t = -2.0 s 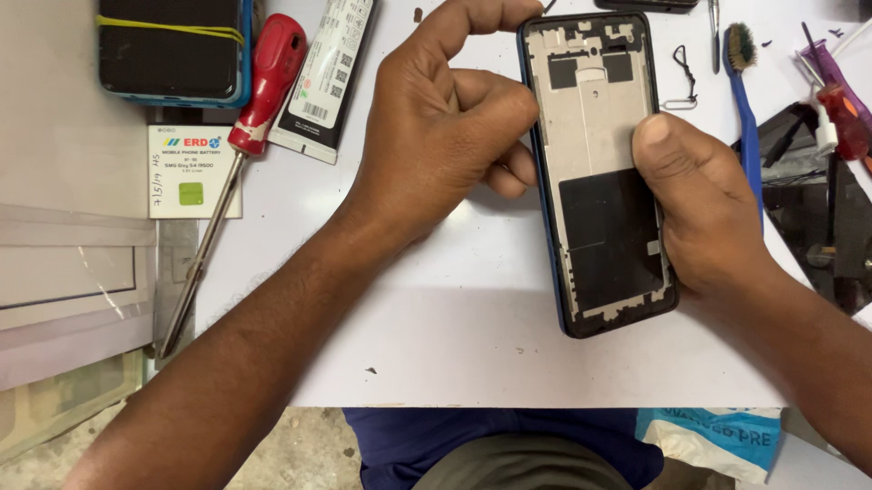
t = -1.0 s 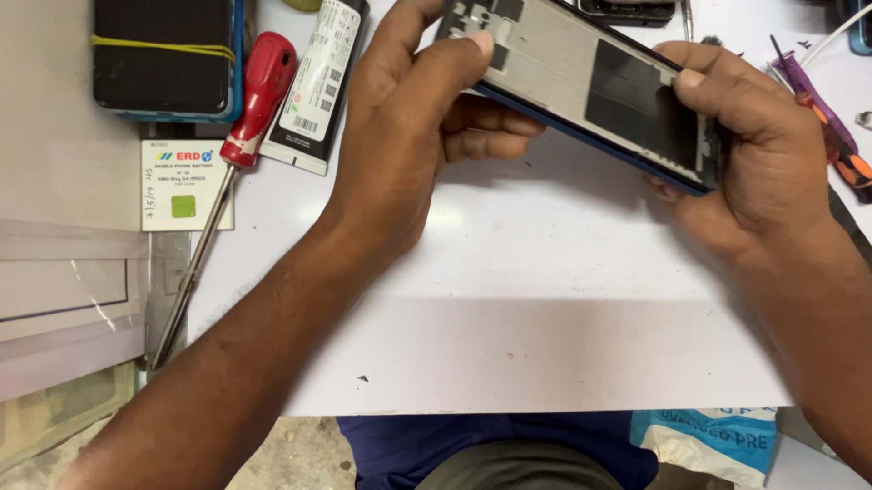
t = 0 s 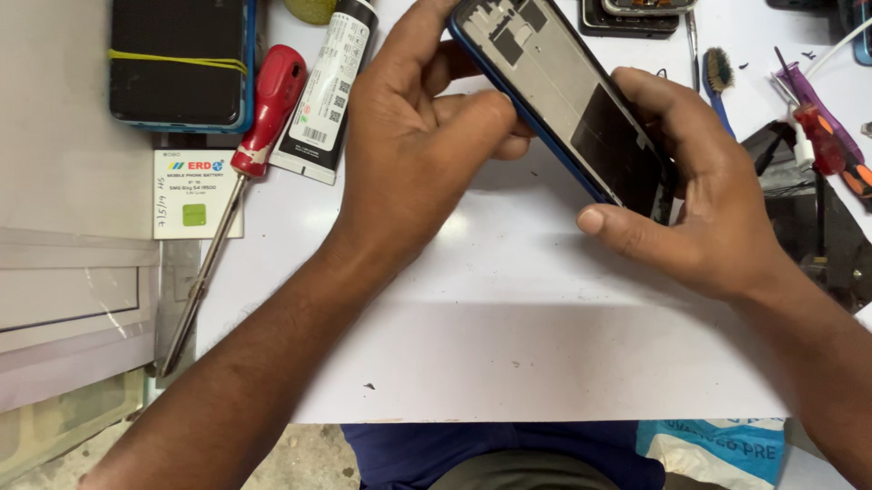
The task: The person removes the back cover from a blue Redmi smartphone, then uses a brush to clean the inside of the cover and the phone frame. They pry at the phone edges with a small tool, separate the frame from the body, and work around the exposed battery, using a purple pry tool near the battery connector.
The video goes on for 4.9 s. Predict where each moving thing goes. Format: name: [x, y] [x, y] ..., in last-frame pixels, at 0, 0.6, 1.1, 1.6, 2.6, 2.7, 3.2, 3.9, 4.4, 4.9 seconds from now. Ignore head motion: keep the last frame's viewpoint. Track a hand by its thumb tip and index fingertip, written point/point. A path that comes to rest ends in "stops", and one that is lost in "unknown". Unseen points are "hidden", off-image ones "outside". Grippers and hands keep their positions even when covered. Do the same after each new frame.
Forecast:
smartphone body with battery and metal frame: [568, 106] [569, 107] [569, 119] [561, 127] [561, 130] [571, 117] [618, 150] [607, 164] [602, 156] [604, 156]
blue phone back cover with dark interior: [535, 125] [533, 134] [527, 139] [522, 154] [524, 151] [530, 134] [544, 109] [524, 114] [520, 136] [537, 115]
left hand: [490, 98]/outside [517, 121]/outside [515, 121]/outside [487, 100]/[484, 2] [444, 58]/[481, 18] [450, 36]/[489, 27] [508, 162]/outside [492, 160]/[550, 57] [494, 76]/[547, 45] [566, 222]/[564, 37]
right hand: [591, 222]/[626, 88] [574, 224]/[633, 84] [570, 233]/[634, 105] [556, 243]/[625, 109] [568, 237]/[619, 104] [574, 233]/[625, 92] [616, 247]/[628, 95] [615, 250]/[612, 113] [607, 235]/[619, 98] [608, 261]/[611, 98]

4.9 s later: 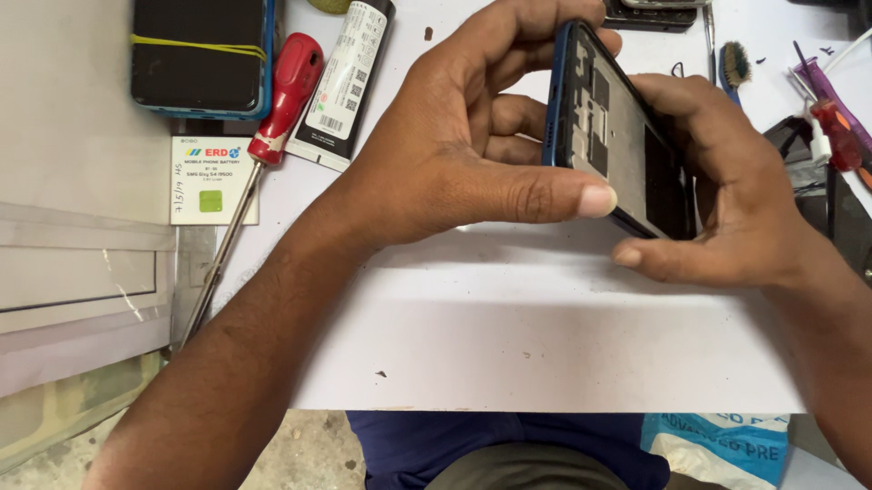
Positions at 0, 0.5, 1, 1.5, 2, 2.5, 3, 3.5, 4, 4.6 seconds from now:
smartphone body with battery and metal frame: [623, 143] [632, 156] [633, 148] [613, 44] [662, 77] [667, 86] [677, 99] [669, 113] [670, 118] [643, 131]
blue phone back cover with dark interior: [556, 102] [571, 119] [568, 113] [520, 69] [583, 117] [590, 152] [621, 84] [620, 99] [623, 104] [586, 123]
left hand: [587, 204]/[586, 22] [600, 215]/[598, 44] [600, 209]/[594, 36] [602, 146]/outside [627, 197]/[567, 35] [560, 127]/[572, 59] [583, 151]/[593, 136] [587, 173]/[603, 112] [594, 199]/[619, 144] [578, 193]/[585, 78]
right hand: [623, 251]/[629, 86] [625, 247]/[632, 107] [653, 245]/[644, 100] [800, 58]/[711, 109] [709, 86]/[658, 89] [754, 89]/[681, 85] [749, 67]/[683, 134] [739, 73]/[672, 139] [735, 71]/[674, 145] [712, 88]/[652, 128]

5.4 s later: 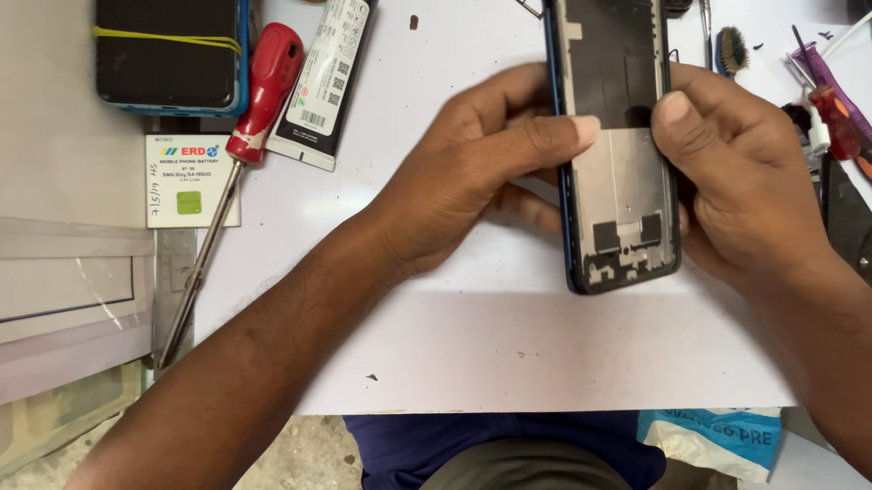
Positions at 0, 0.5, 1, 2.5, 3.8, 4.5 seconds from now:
smartphone body with battery and metal frame: [616, 136] [606, 144] [592, 121] [595, 113] [572, 94] [593, 89]
blue phone back cover with dark interior: [560, 116] [571, 130] [572, 107] [558, 98] [560, 117] [547, 78]
left hand: [575, 134]/[592, 87] [606, 149]/[588, 99] [613, 136]/[545, 84] [607, 132]/[494, 37] [555, 69]/[496, 27] [589, 113]/[494, 9]
right hand: [671, 104]/[611, 94] [676, 142]/[640, 119] [626, 215]/[609, 151] [623, 209]/[586, 153] [629, 211]/[605, 153] [645, 197]/[594, 153]

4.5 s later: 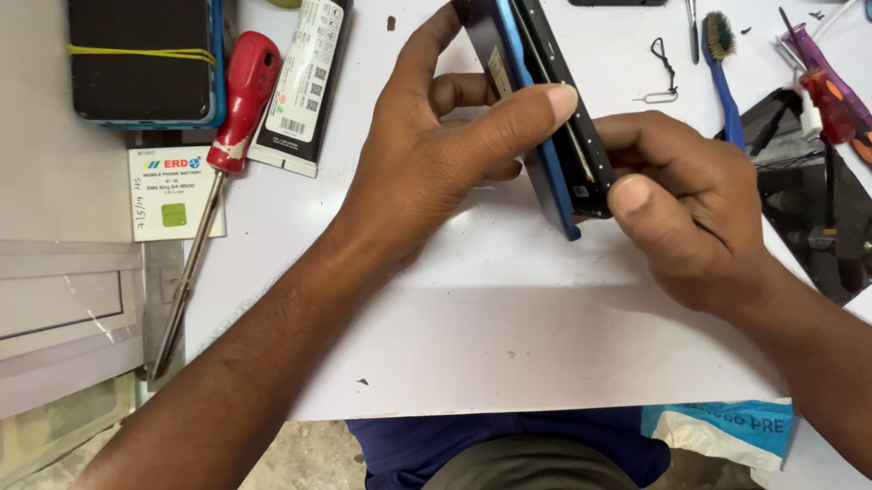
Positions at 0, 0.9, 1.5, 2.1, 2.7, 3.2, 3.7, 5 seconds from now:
smartphone body with battery and metal frame: [565, 84] [571, 73] [596, 63] [627, 43] [612, 60] [543, 197] [536, 215] [526, 225]
blue phone back cover with dark interior: [518, 75] [517, 74] [500, 77] [435, 65] [395, 51] [394, 43] [506, 75] [514, 94]
left hand: [554, 110]/[465, 6] [582, 142]/[480, 47] [551, 151]/[481, 34] [448, 134]/[459, 33] [352, 27]/[312, 51] [334, 15]/[293, 8] [403, 61]/[376, 72] [473, 165]/[441, 16]
right hand: [621, 192]/[574, 148] [580, 191]/[582, 174] [668, 128]/[629, 133] [739, 87]/[674, 87] [785, 34]/[705, 83] [672, 127]/[648, 158] [623, 221]/[620, 106] unknown

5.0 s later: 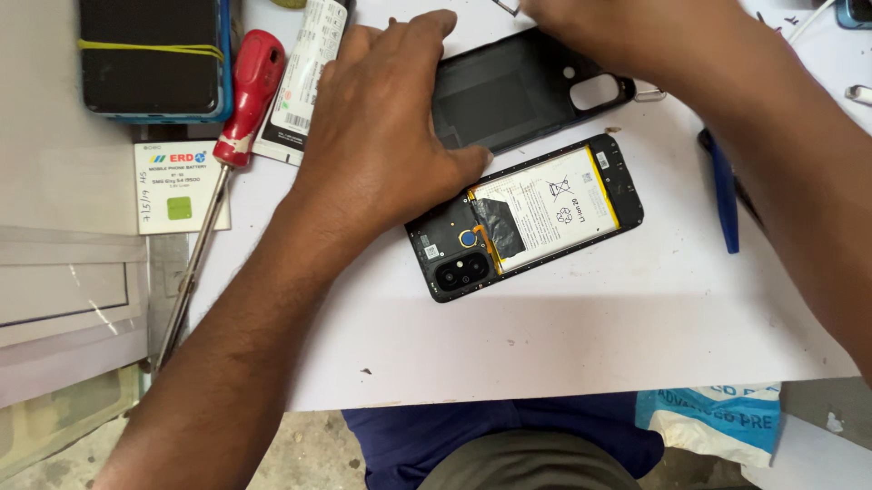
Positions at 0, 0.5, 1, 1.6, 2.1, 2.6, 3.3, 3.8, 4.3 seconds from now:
smartphone body with battery and metal frame: [525, 218] [525, 218] [525, 218] [547, 204] [526, 204] stops
blue phone back cover with dark interior: [511, 93] [509, 89] [499, 70] [515, 66] stops
blue toothbrush: [722, 184] [722, 184] [722, 184] [722, 184] [722, 184] [722, 184] [722, 184] [733, 150] [792, 109]
black phone display panel: [743, 197] [743, 197] [743, 197] [743, 197] [743, 197] [743, 197] [743, 197] [805, 204] [856, 203]
left hand: [472, 159]/[443, 17] [473, 156]/[445, 10] [457, 107]/[432, 19] [545, 265]/[566, 126] [472, 123]/[481, 53] [425, 84]/[443, 30] [489, 119]/[488, 41] [489, 125]/[493, 62] [505, 142]/[516, 77]

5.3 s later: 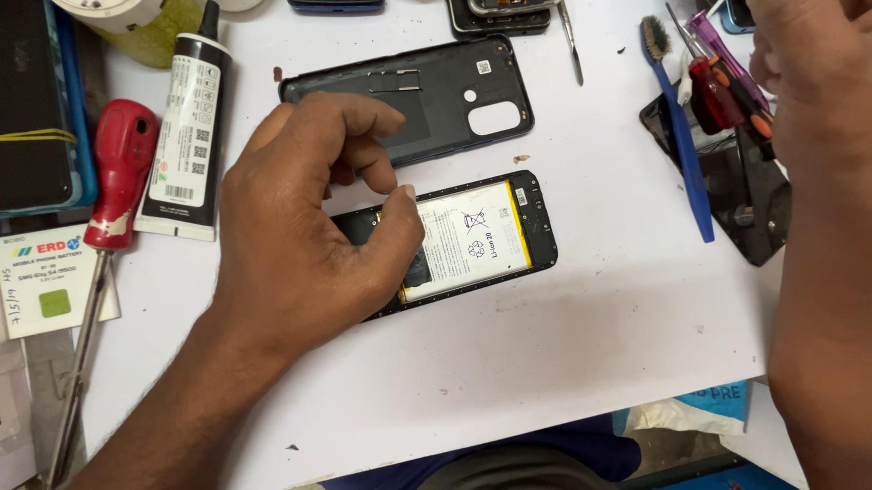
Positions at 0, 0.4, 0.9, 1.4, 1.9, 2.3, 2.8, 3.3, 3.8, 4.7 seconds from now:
smartphone body with battery and metal frame: [439, 245] [439, 245] [439, 245] [439, 245] [439, 245] [439, 245] [439, 245] [439, 245] [439, 245] [414, 224]
SIM ejector pin with black cord: [585, 77] [597, 66] [575, 96] stops
purple precision screwdriver: [713, 41] [713, 41] [713, 41] [695, 52] [677, 76] [647, 114] [613, 155] [559, 181] [537, 199] [522, 229]
left hand: [394, 196]/[383, 140] [393, 196]/[385, 140] [395, 196]/[386, 133] [326, 173]/[330, 104] [327, 147]/[322, 79] [322, 140]/[328, 94] [340, 239]/[360, 204] [345, 281]/[352, 251] [336, 268]/[339, 264] [439, 276]/[414, 147]
right hand: outside/[766, 61] [608, 91]/[618, 82] [718, 32]/[709, 22] [697, 23]/[691, 32] [667, 23]/[661, 42] [668, 42]/[659, 65] [647, 63]/[635, 90] [623, 65]/[607, 103] [625, 55]/[602, 102] [618, 110]/[616, 122]

